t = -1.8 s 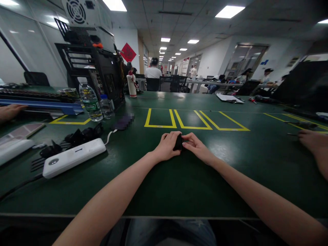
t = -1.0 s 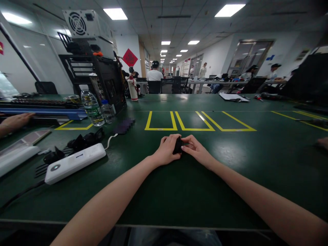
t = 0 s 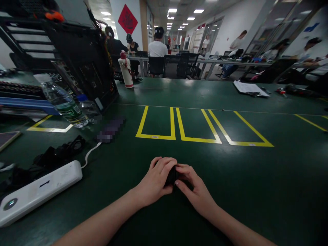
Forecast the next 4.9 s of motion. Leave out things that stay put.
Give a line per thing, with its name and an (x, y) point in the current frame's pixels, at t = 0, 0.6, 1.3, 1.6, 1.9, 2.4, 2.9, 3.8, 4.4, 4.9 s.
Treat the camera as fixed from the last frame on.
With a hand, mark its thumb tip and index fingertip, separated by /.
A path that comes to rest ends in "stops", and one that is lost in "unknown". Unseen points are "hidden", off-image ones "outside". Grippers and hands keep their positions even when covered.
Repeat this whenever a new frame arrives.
small black plastic part: (171, 176) (169, 183) (170, 188) (170, 190) (170, 190) (169, 187) stops
left hand: (171, 185)/(179, 163) (172, 194)/(178, 174) (172, 196)/(178, 176) (172, 196)/(178, 178) (172, 195)/(178, 177) (172, 195)/(177, 176) stops
right hand: (178, 182)/(175, 170) (177, 190)/(176, 178) (178, 196)/(178, 181) (178, 206)/(179, 189) (179, 200)/(178, 185) (178, 196)/(177, 183) (177, 195)/(177, 184) (177, 205)/(177, 188) (177, 202)/(176, 185) (177, 198)/(175, 182)

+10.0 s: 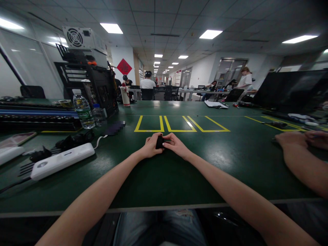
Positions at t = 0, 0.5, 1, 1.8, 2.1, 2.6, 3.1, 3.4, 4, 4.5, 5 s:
small black plastic part: (159, 142) (160, 142) (160, 142) (166, 138) (150, 150) (89, 168) (160, 141) (160, 143) stops
left hand: (163, 150)/(164, 135) (163, 150)/(164, 135) (163, 150)/(164, 135) (169, 144)/(165, 133) (154, 158)/(154, 141) (96, 175)/(99, 155) (163, 150)/(162, 135) (164, 152)/(165, 135) stops
right hand: (165, 145)/(165, 139) (165, 146)/(164, 139) (166, 146)/(163, 138) (172, 144)/(172, 135) (157, 157)/(153, 144) (93, 171)/(95, 161) (162, 143)/(162, 138) (165, 147)/(163, 139) (164, 146)/(163, 140) (164, 144)/(164, 139) (165, 143)/(164, 140)

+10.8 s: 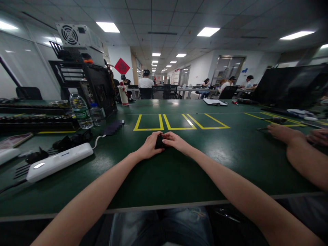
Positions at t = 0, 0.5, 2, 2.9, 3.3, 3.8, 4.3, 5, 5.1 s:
small black plastic part: (159, 142) (160, 142) (159, 142) (159, 140) (160, 136) stops
left hand: (164, 150)/(164, 134) (163, 150)/(164, 134) (164, 150)/(164, 134) (163, 147)/(165, 133) (162, 144)/(164, 130) stops

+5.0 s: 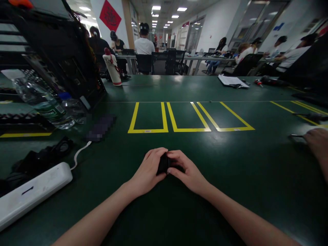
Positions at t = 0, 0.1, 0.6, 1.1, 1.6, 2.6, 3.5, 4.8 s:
small black plastic part: (163, 164) (163, 164) (163, 167) (161, 168) (162, 171) stops
left hand: (165, 173)/(169, 152) (164, 173)/(169, 151) (167, 176)/(170, 156) (168, 179)/(170, 157) (168, 181)/(172, 159) stops
right hand: (170, 171)/(167, 158) (171, 171)/(167, 158) (170, 173)/(167, 159) (169, 171)/(167, 160) (170, 174)/(168, 164) (170, 181)/(169, 167) (170, 178)/(168, 167) (170, 176)/(168, 165)

